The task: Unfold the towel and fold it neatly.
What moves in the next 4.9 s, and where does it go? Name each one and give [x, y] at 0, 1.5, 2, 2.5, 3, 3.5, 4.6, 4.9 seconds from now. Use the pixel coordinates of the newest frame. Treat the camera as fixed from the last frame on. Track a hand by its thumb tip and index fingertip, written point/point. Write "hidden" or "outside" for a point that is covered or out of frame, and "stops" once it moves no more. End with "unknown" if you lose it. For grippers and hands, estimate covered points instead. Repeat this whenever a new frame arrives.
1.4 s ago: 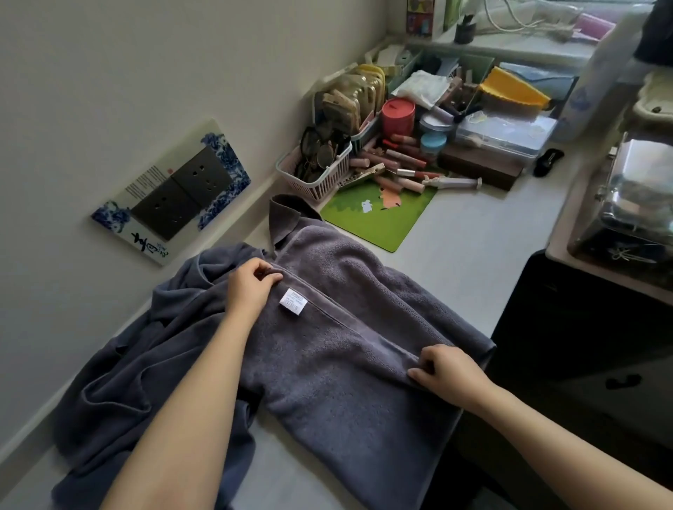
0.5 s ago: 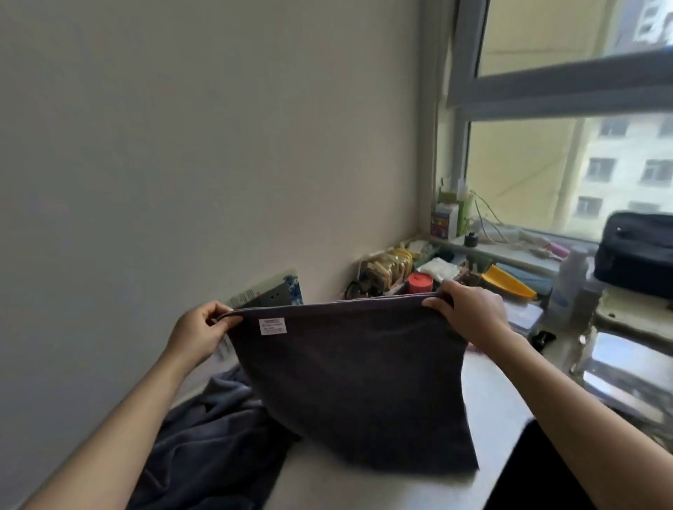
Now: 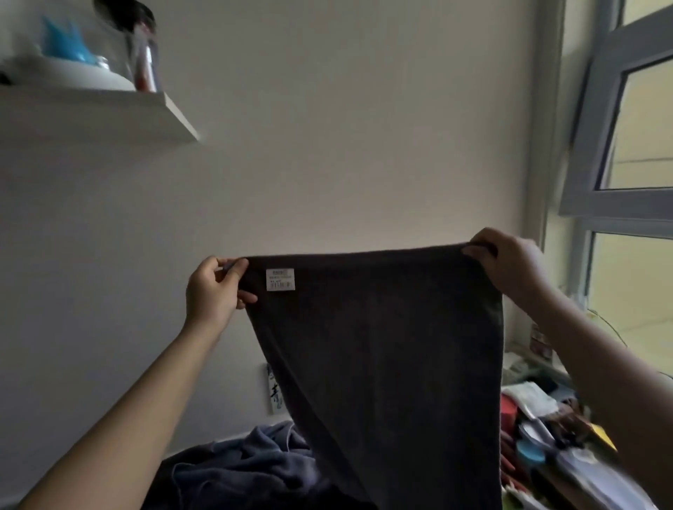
gray-purple towel: [389, 368] [294, 384] outside outside outside outside outside outside
left hand: [239, 258]/[237, 267] [142, 339]/[140, 360] outside outside [227, 489]/[226, 495] outside [364, 439]/[335, 429] [376, 462]/[375, 450]
right hand: [464, 245]/[470, 247] [410, 297]/[416, 310] outside [391, 452]/[403, 465] [359, 444]/[367, 448] [357, 443]/[361, 440] [405, 464]/[374, 480] outside/[411, 508]

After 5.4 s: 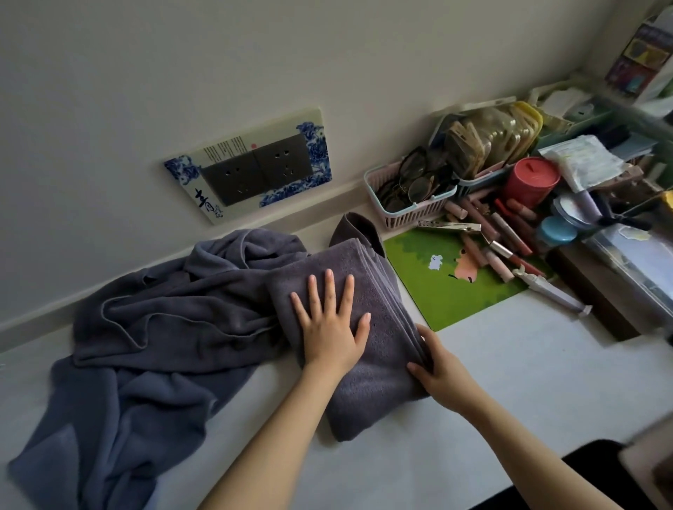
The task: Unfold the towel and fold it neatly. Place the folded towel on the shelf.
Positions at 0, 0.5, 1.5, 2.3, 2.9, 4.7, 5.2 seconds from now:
gray-purple towel: [355, 339] [349, 339] [218, 409] outside outside outside outside
left hand: [364, 317]/[346, 283] [344, 269]/[310, 258] [50, 421]/[66, 408] unknown
right hand: [410, 364]/[405, 325] [403, 355]/[425, 355] [279, 376]/[262, 311] outside outside outside outside

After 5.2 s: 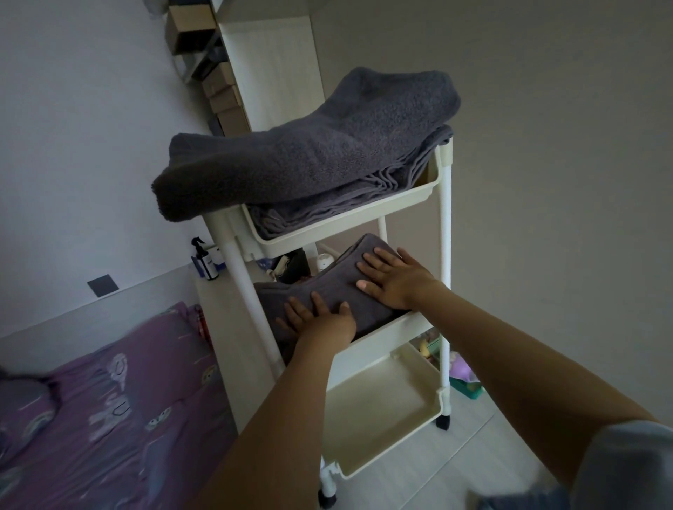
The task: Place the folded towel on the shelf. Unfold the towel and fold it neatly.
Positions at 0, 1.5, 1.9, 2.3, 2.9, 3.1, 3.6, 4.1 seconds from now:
gray-purple towel: [339, 292] [414, 317] stops
left hand: [342, 302]/[311, 290] outside outside outside outside outside outside outside
right hand: [359, 281]/[359, 258] outside outside outside unknown

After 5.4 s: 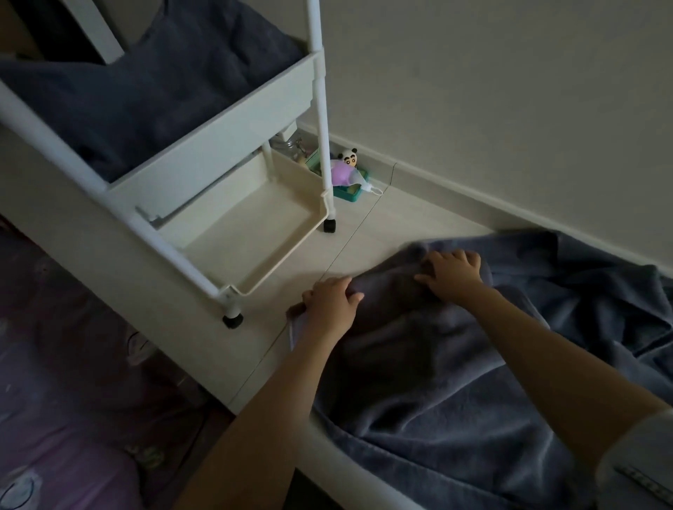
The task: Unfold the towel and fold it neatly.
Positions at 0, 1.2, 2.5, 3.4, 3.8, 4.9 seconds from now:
gray-purple towel: [452, 389] [430, 377] [477, 423] [535, 476] [511, 449] outside
left hand: [358, 289]/[347, 275] [334, 327]/[318, 299] outside outside outside outside
right hand: [416, 271]/[424, 259] [362, 275]/[358, 257] outside outside outside outside

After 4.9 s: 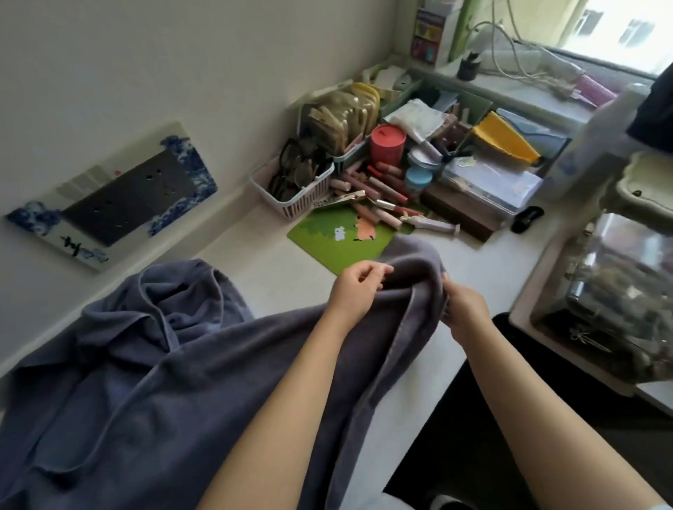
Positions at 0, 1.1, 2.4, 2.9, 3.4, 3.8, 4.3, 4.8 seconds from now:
gray-purple towel: [247, 400] [353, 327] [414, 275] [418, 284] [291, 455] outside outside outside
left hand: [379, 267]/[390, 269] [382, 216]/[374, 213] [404, 143]/[398, 145] [417, 158]/[411, 164] [208, 284]/[208, 270] outside outside outside
right hand: [439, 273]/[434, 285] [490, 244]/[484, 245] [508, 197]/[510, 201] [513, 204]/[511, 208] [345, 349]/[354, 351] outside outside outside

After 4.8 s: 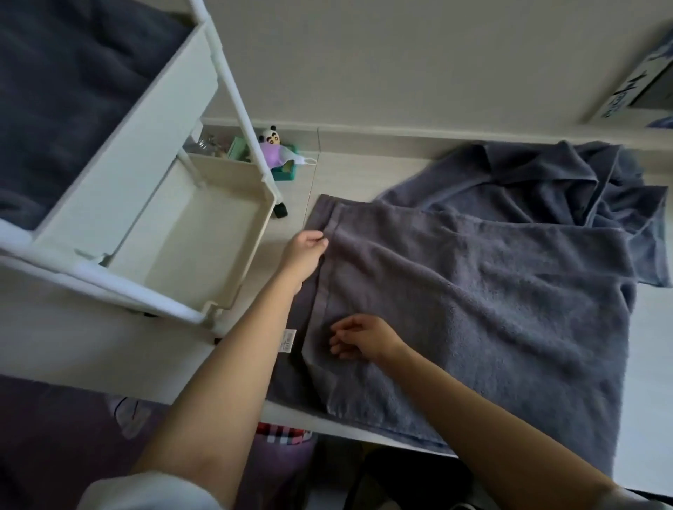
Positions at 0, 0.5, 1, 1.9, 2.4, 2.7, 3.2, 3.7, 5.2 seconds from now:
gray-purple towel: [473, 321] [461, 320] [427, 353] [392, 332] [403, 313] [390, 308] [377, 312] [413, 321] [497, 362]
left hand: [325, 243]/[324, 237] [322, 332]/[313, 339] [297, 332]/[295, 334] [261, 338]/[260, 357] [263, 342]/[258, 353] [259, 336]/[258, 350] [260, 341]/[256, 352] [277, 320]/[273, 340] [544, 324]/[560, 310]
right hand: [338, 335]/[332, 332] [340, 320]/[331, 310] [329, 274]/[332, 272] [286, 262]/[295, 254] [330, 231]/[327, 219] [311, 204]/[315, 195] [318, 197]/[323, 194] [339, 257]/[342, 240] [570, 399]/[569, 402]

